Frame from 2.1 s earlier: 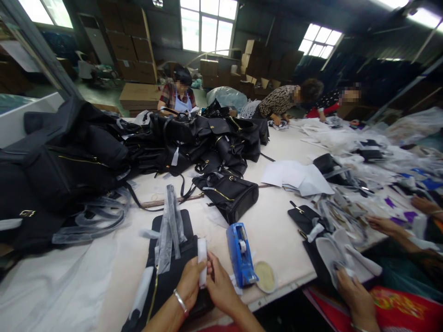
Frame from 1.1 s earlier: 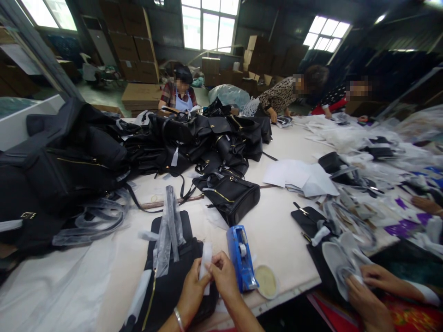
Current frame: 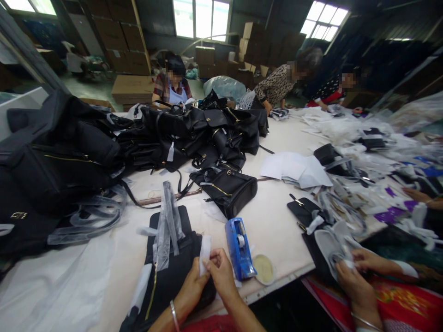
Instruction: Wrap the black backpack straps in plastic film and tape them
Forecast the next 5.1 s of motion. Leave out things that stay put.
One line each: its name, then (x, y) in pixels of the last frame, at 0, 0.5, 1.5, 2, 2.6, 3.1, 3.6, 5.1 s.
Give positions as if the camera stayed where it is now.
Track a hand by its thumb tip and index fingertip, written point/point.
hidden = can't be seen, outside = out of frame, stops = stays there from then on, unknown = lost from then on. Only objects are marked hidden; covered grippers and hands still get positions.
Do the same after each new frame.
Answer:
black backpack with wrapped straps: (168, 269) (174, 263) (172, 271) (172, 269) (169, 270) (171, 268) (174, 256) (158, 255)
left hand: (210, 271)/(211, 260) (212, 271)/(209, 253) (213, 265)/(213, 274) (212, 265)/(213, 271) (211, 262)/(212, 268) (211, 266)/(212, 267) (208, 255)/(212, 260) (195, 252)/(186, 260)
right hand: (207, 261)/(211, 258) (210, 264)/(216, 258) (252, 262)/(254, 272) (256, 279)/(259, 288) (254, 287)/(254, 291) (215, 263)/(207, 261) (211, 255)/(216, 239) (169, 223)/(177, 215)

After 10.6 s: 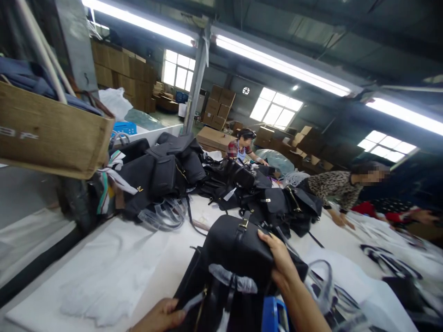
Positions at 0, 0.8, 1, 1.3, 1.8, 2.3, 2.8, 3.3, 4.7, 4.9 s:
black backpack with gold zipper: (232, 272) (202, 316) (203, 314) (200, 314) (218, 311) (223, 314) (220, 314) (209, 308) outside outside
right hand: (258, 232)/(255, 233) (223, 323)/(226, 310) (224, 324)/(225, 310) (222, 323)/(226, 317) (247, 301)/(241, 288) (235, 297)/(228, 300) (240, 259)/(234, 260) (232, 278)/(227, 279) outside outside

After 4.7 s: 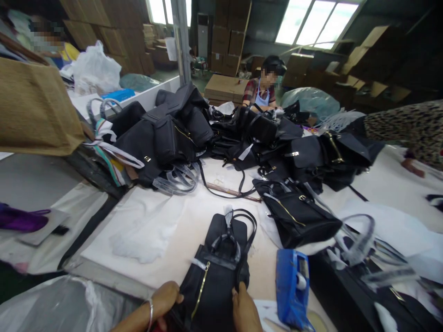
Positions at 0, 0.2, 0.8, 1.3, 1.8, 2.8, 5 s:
black backpack with gold zipper: (217, 277) (217, 280) (215, 288) (215, 291) (215, 288) (218, 279) (224, 256)
left hand: (188, 297)/(179, 304) (183, 291)/(180, 308) (175, 305)/(180, 297) (173, 307)/(175, 298) (172, 307)/(172, 300) (178, 299)/(180, 305) (153, 243)/(149, 248)
right hand: (238, 294)/(237, 287) (239, 297)/(235, 290) (241, 290)/(242, 286) (258, 323)/(254, 326) (260, 310)/(255, 312) (242, 290)/(241, 285) (182, 251)/(185, 260)

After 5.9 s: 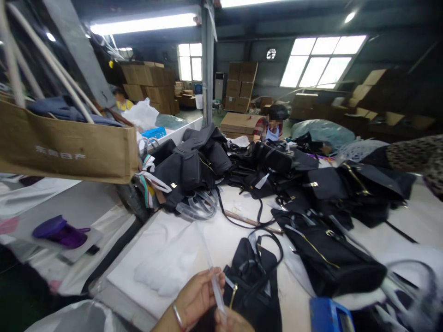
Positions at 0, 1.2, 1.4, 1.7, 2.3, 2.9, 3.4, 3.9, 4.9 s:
black backpack with gold zipper: (249, 290) (249, 290) (249, 290) (249, 290) (249, 290) (241, 308) (239, 307) (244, 305) (248, 300)
clear plastic film sleeve: (217, 290) outside (249, 320) (246, 300) (246, 301) (226, 305) (226, 293) stops
right hand: (229, 316)/(218, 322) outside outside outside (300, 318)/(299, 326) (269, 295)/(262, 290) (270, 299)/(266, 295) (282, 297)/(279, 299) (276, 294)/(272, 296)

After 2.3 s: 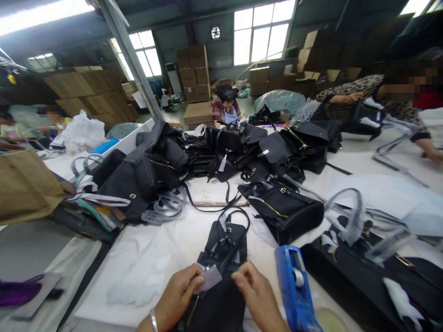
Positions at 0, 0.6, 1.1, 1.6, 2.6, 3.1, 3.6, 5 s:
clear plastic film sleeve: (209, 278) (194, 289) (193, 278) (197, 277) (197, 275) (202, 278) (206, 271) (197, 247)
left hand: (204, 275)/(203, 286) (190, 287)/(185, 293) (189, 273)/(193, 275) (198, 273)/(195, 278) (199, 272)/(197, 276) (205, 272)/(204, 279) (204, 262)/(202, 273) (222, 228)/(221, 231)
right hand: (238, 274)/(240, 280) (225, 264)/(220, 262) (231, 267)/(227, 264) (233, 262)/(232, 264) (225, 261)/(222, 265) (210, 275)/(209, 269) (218, 261)/(215, 257) (218, 265)/(210, 266)

